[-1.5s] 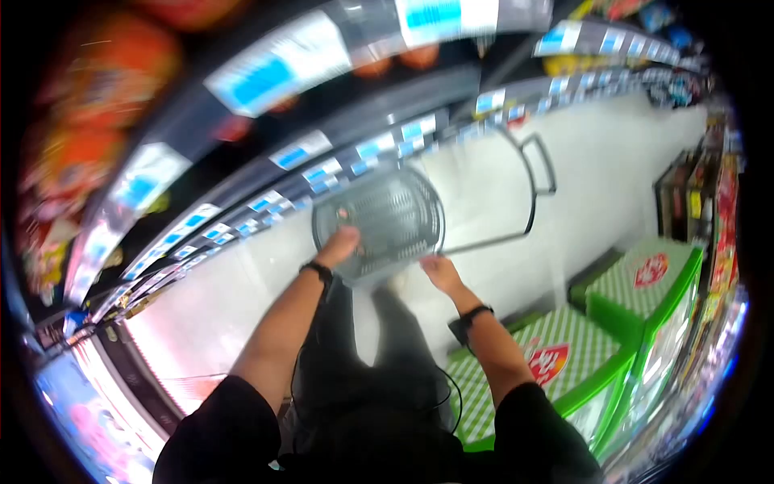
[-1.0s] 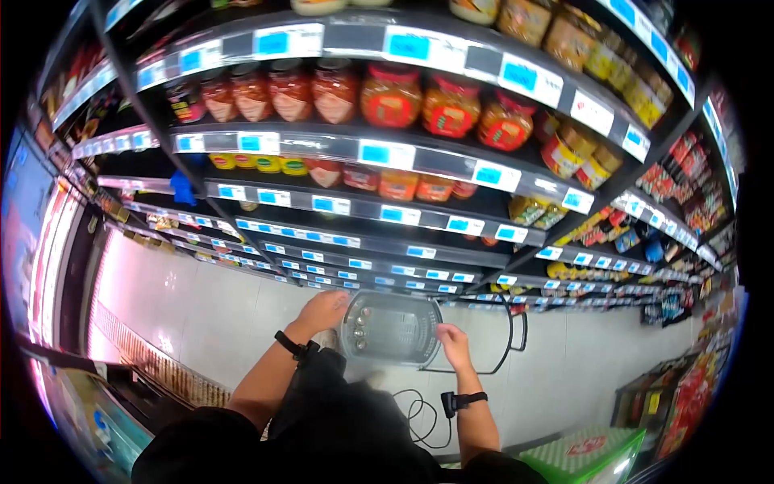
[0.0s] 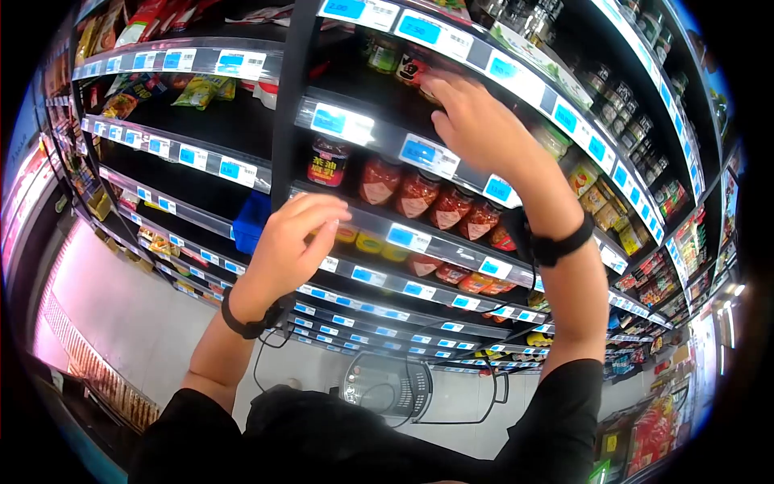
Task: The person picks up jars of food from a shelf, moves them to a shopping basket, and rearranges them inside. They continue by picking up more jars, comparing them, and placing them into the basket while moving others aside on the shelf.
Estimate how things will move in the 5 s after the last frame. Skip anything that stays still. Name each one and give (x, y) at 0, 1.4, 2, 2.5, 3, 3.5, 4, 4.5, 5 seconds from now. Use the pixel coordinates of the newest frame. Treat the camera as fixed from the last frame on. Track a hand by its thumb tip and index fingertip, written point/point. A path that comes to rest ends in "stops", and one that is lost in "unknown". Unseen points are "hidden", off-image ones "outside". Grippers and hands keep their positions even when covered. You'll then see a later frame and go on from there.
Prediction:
green-lidded jar with green label: (383, 56) (371, 62) (366, 74) (409, 86) (327, 263) (300, 264) (302, 270) (301, 273) (317, 284)
red-lidded jar with cream label: (434, 82) (434, 82) (434, 82) (434, 82) (434, 82) (434, 82) (440, 84) (457, 107) (520, 202)
left hand: (330, 223)/(343, 218) (314, 292)/(323, 288) (336, 299)/(345, 296) (340, 306)/(350, 301) (337, 312)/(333, 216) (288, 281)/(317, 242) (308, 300)/(318, 247) (277, 287)/(318, 252) (312, 307)/(329, 258)
right hand: (445, 110)/(430, 82) (350, 47)/(374, 26) (351, 57)/(370, 59) (394, 79)/(401, 68) (317, 302)/(326, 228) (452, 96)/(469, 71) (425, 76)/(443, 62) (447, 114)/(471, 85) (525, 210)/(547, 156)

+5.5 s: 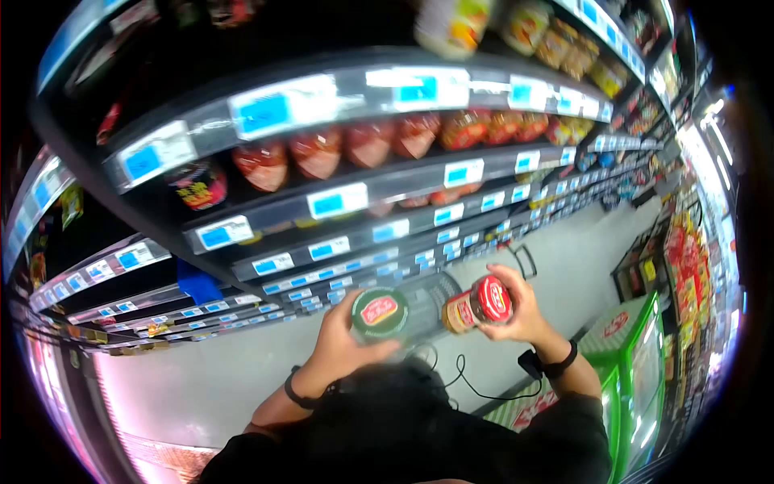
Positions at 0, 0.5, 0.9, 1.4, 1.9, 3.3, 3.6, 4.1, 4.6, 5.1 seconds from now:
green-lidded jar with green label: (380, 316) (462, 304) (436, 321) (414, 325) hidden (405, 334) (404, 335) (419, 322) hidden hidden
red-lidded jar with cream label: (476, 305) (503, 317) (473, 332) (437, 319) (421, 319) (413, 332) stops
left hand: (397, 347)/(380, 294) (473, 316)/(462, 293) (437, 322)/(422, 314) (417, 327)/(411, 322) (407, 329)/(407, 327) (406, 336)/(402, 330) (403, 333)/(401, 329) (409, 321)/(409, 324) (441, 289)/(440, 287) (396, 293)/(397, 279)
right hand: (481, 331)/(489, 268) (500, 323)/(510, 308) (474, 332)/(480, 331) (438, 317)/(442, 318) (419, 314)/(424, 317) (410, 324)/(411, 327) (411, 323)/(412, 327) (441, 312)/(439, 316) (513, 292)/(509, 294) (512, 269)/(503, 258)

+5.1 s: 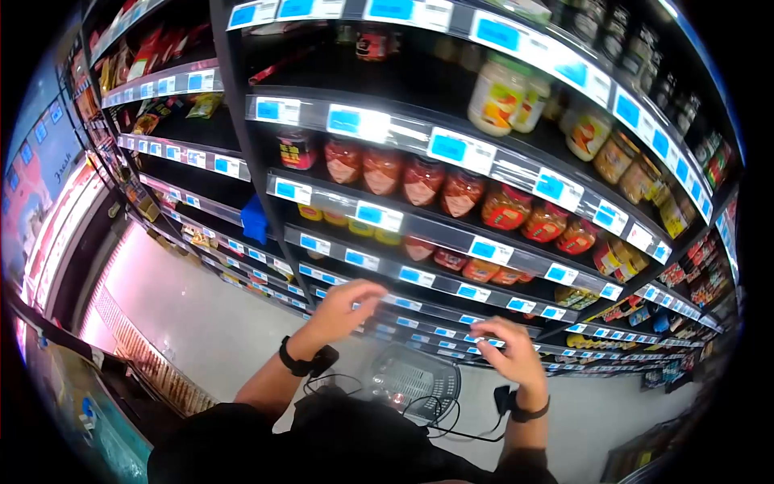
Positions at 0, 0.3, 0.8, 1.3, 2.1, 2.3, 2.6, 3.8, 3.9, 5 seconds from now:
red-lidded jar with cream label: (371, 44) (371, 44) (368, 44) (365, 45) (347, 51) (329, 57) (363, 53) (261, 235) (262, 234) (271, 256)
left hand: (375, 303)/(383, 294) (304, 263)/(311, 259) (282, 246)/(288, 242) (282, 251)/(288, 248) (291, 254)/(300, 254) (298, 260)/(307, 258) (298, 261)/(310, 257) (216, 244)/(282, 222) (219, 242)/(282, 218) (240, 269)/(287, 238)
right hand: (479, 344)/(475, 329) (346, 184)/(329, 145) (311, 50)/(318, 40) (356, 47)/(364, 17) (334, 56)/(362, 30) (311, 57)/(350, 38) (344, 43)/(380, 37) (377, 51)/(386, 30) (378, 47)/(386, 29) (395, 34)/(385, 25)

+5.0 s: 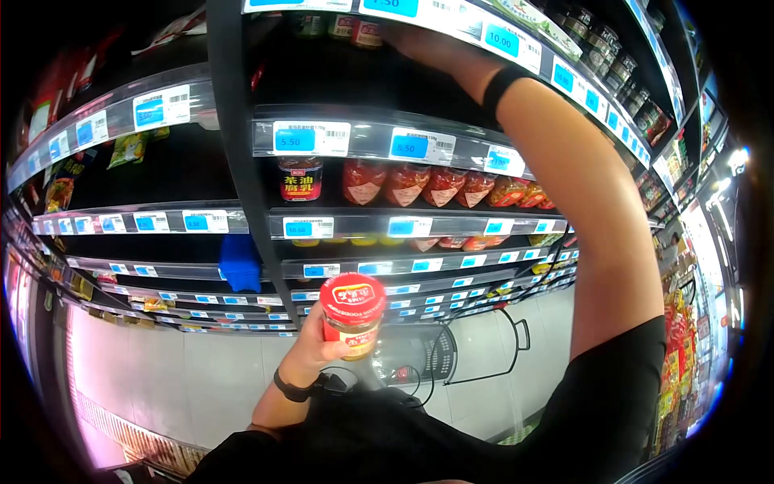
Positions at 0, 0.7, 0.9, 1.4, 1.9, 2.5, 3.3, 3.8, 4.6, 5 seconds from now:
red-lidded jar with cream label: (352, 316) (334, 307) (330, 304) (323, 300) (312, 294) (309, 297) (375, 338) (385, 350) (389, 338) (432, 336)
green-lidded jar with black-lettered label: (342, 25) (342, 25) (342, 25) (342, 25) hidden hidden (334, 71) (396, 81) (498, 287) (475, 351)
left hand: (348, 350)/(360, 289) (343, 340)/(337, 283) (335, 335)/(335, 282) (328, 328)/(328, 278) (321, 319)/(314, 272) (319, 323)/(312, 275) (384, 369)/(380, 316) (398, 383)/(397, 327) (403, 366)/(399, 320) (445, 355)/(433, 315)
right hand: (404, 33)/(388, 21) (368, 31)/(347, 28) (365, 35)/(352, 30) (372, 49)/(356, 40) (312, 26)/(295, 17) (281, 24)/(266, 17) (346, 53)/(313, 44) (437, 81)/(419, 56) (525, 294)/(506, 260) (463, 363)/(461, 358)

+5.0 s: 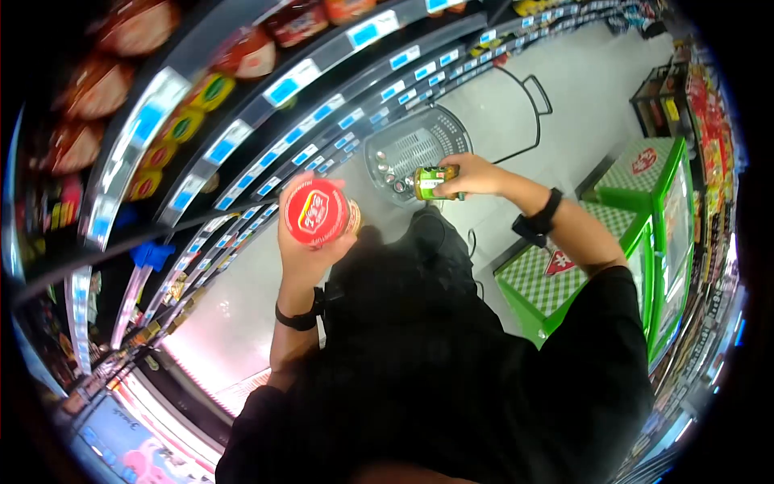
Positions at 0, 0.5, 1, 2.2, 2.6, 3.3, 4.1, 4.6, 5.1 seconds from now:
red-lidded jar with cream label: (321, 214) (402, 168) (388, 167) (389, 160) (403, 153) (412, 165) (412, 169) stops
green-lidded jar with black-lettered label: (437, 183) (423, 159) (405, 159) (402, 161) (413, 154) hidden hidden hidden hidden
left hand: (357, 236)/(311, 173) (419, 170)/(393, 152) (401, 168)/(379, 154) (397, 165)/(388, 146) (407, 154)/(400, 145) (413, 167)/(414, 163) (411, 171)/(414, 162) (408, 169)/(413, 164) (410, 165)/(410, 164)
right hand: (437, 192)/(441, 176) (416, 169)/(422, 168) (401, 169)/(402, 164) (399, 173)/(402, 162) (423, 164)/(423, 162) (419, 170)/(417, 170) (418, 173)/(415, 173) (419, 177)/(415, 174) (431, 163)/(429, 164)

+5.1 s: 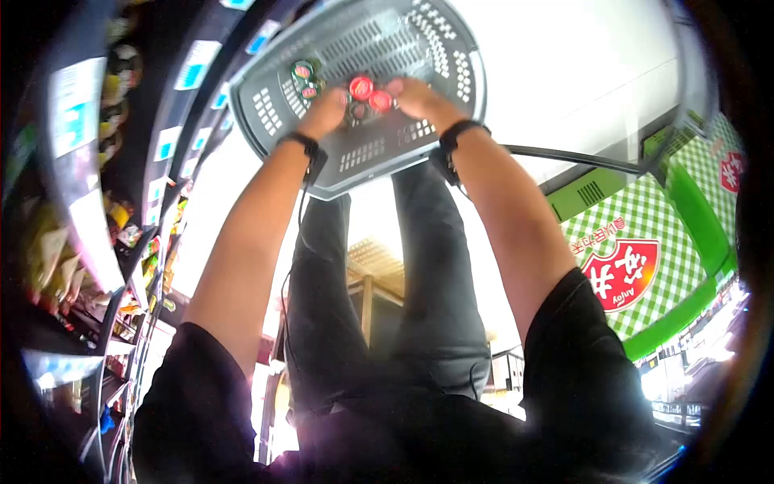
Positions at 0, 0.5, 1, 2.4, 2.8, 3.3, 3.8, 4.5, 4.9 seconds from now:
left hand: (345, 102)/(348, 95) outside unknown

